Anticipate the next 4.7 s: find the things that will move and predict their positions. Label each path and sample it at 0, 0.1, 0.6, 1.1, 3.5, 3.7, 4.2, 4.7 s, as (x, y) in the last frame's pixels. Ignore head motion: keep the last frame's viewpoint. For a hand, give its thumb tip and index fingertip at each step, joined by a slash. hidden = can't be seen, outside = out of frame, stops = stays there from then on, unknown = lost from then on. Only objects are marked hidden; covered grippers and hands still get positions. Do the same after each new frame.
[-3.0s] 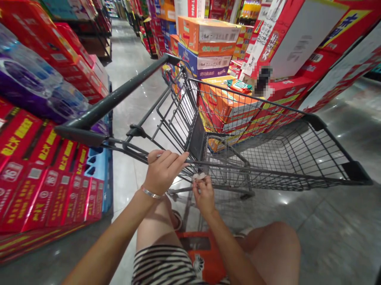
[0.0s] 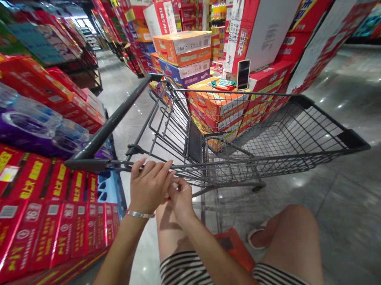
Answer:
crumpled white wet wipe: (175, 185) (179, 189) (187, 191) (187, 190) (206, 187) (206, 188) (205, 190) (200, 188)
left hand: (173, 170)/(174, 163) (174, 170)/(175, 163) (184, 172)/(182, 160) (185, 174)/(180, 161) unknown
right hand: (165, 183)/(171, 183) (170, 186)/(176, 187) (190, 181)/(191, 185) (188, 185)/(190, 186) (202, 191)/(202, 190) unknown

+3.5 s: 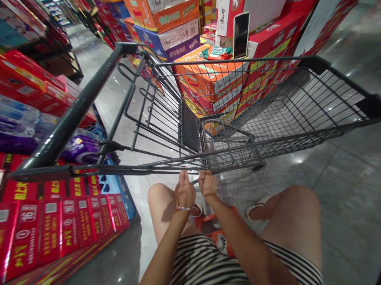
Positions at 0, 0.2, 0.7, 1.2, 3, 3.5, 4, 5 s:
crumpled white wet wipe: (203, 173) (203, 174) (202, 177) (195, 176) hidden (212, 178) (209, 173) (210, 173)

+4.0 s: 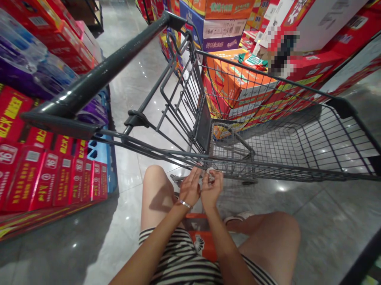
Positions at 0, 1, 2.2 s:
left hand: (194, 184)/(200, 169) (193, 182)/(197, 164) (195, 164)/(195, 164)

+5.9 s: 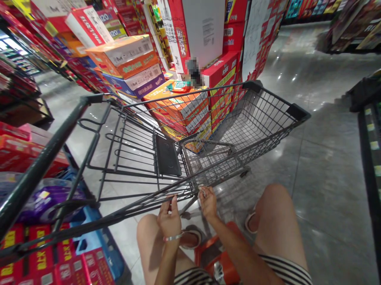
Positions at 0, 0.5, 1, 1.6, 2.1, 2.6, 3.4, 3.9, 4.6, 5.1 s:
crumpled white wet wipe: (203, 191) (195, 195) (187, 200) (199, 188) (197, 190) (203, 191) (203, 189) (190, 195) (202, 190) (203, 189)
left hand: (174, 198)/(174, 196) (175, 195)/(175, 194) (176, 198)/(177, 195) (178, 195)/(177, 194) (178, 196)/(177, 194) (185, 200)/(174, 194) (186, 195)/(186, 188) (181, 195)/(183, 188) (182, 198)/(184, 188) (184, 199)/(187, 187)
right hand: (200, 190)/(199, 188) (193, 189)/(194, 192) (187, 192)/(189, 192) (199, 190)/(197, 189) (197, 194)/(192, 192) (203, 189)/(202, 186) (201, 187)/(201, 186) (190, 189)/(191, 191) (202, 191)/(199, 188) (201, 191)/(201, 188)

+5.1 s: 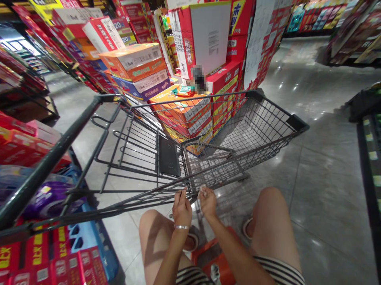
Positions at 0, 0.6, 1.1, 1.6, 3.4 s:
crumpled white wet wipe: (202, 190) (196, 195) (200, 194) (198, 191) (203, 192)
left hand: (183, 199)/(186, 188) (184, 200)/(186, 187) (185, 201)/(185, 188) (190, 198)/(190, 188) (192, 201)/(190, 187)

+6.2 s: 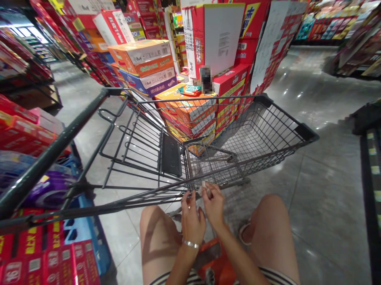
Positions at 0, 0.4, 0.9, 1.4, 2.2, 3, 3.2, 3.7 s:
crumpled white wet wipe: (204, 188) (204, 189) (211, 194) (207, 188) (214, 190) (211, 188) (212, 189) (221, 191)
right hand: (205, 189)/(203, 185) (205, 190)/(203, 186) (211, 195)/(208, 193) (205, 191)/(203, 189) (212, 192)/(211, 190) (212, 189)/(209, 186) (213, 189)/(210, 189) (221, 191)/(219, 188)

